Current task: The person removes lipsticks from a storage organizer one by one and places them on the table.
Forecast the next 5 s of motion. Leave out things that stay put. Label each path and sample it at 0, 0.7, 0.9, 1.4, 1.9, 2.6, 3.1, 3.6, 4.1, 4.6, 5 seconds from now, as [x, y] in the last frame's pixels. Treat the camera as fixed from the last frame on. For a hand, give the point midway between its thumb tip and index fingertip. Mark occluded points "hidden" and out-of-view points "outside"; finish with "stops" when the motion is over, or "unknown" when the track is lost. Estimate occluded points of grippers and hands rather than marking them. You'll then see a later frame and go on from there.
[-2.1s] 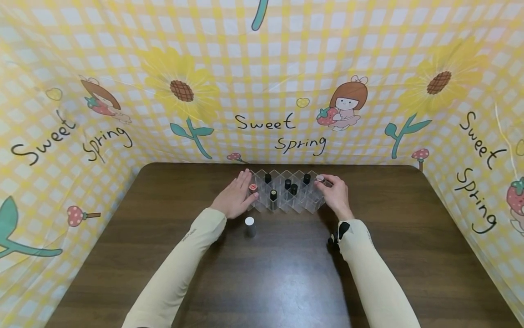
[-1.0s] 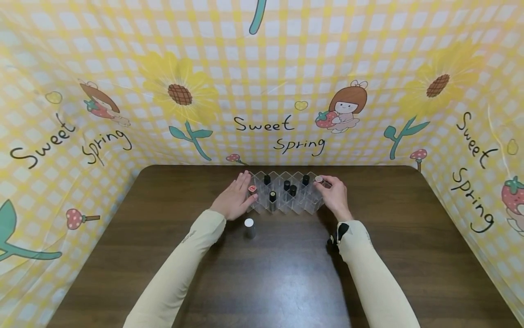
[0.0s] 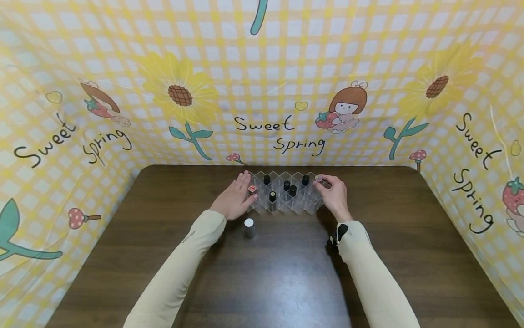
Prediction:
white-topped lipstick: [318, 181] [319, 174] [320, 173] [318, 176] [318, 176] [318, 176] [318, 174] stops

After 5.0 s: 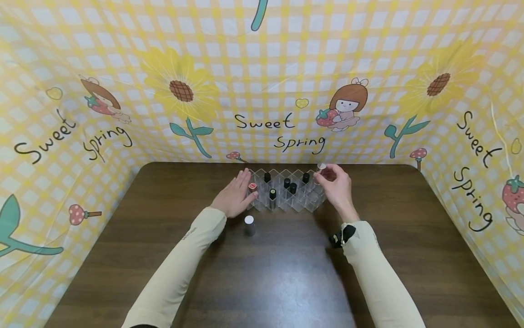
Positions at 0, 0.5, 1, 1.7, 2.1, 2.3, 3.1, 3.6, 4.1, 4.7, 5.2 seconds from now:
white-topped lipstick: [322, 169] [317, 172] [312, 175] [305, 180] [298, 184] [295, 186] [289, 191] [283, 196] [281, 200] [278, 206] [275, 212]
right hand: [308, 172] [305, 173] [301, 177] [292, 182] [285, 186] [282, 187] [276, 193] [271, 199] [269, 202] [266, 208] [263, 213]

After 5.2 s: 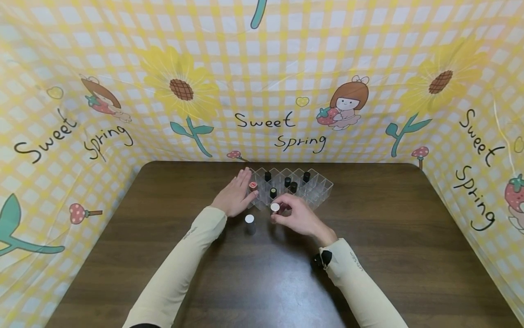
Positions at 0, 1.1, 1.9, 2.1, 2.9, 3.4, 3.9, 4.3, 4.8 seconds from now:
white-topped lipstick: [275, 211] [272, 220] stops
right hand: [264, 212] [261, 220] [261, 221] [260, 221] [263, 218] [273, 211] [276, 198] [286, 179] [296, 166]

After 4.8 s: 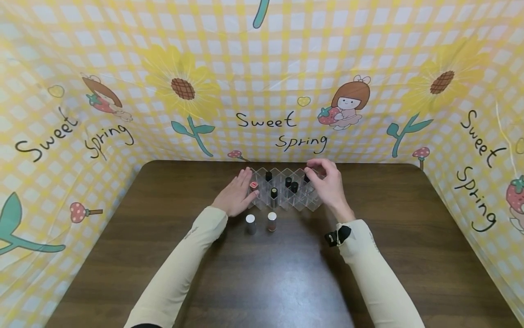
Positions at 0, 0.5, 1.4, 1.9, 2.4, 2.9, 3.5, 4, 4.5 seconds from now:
right hand: [297, 166] [299, 168] [298, 176] stops

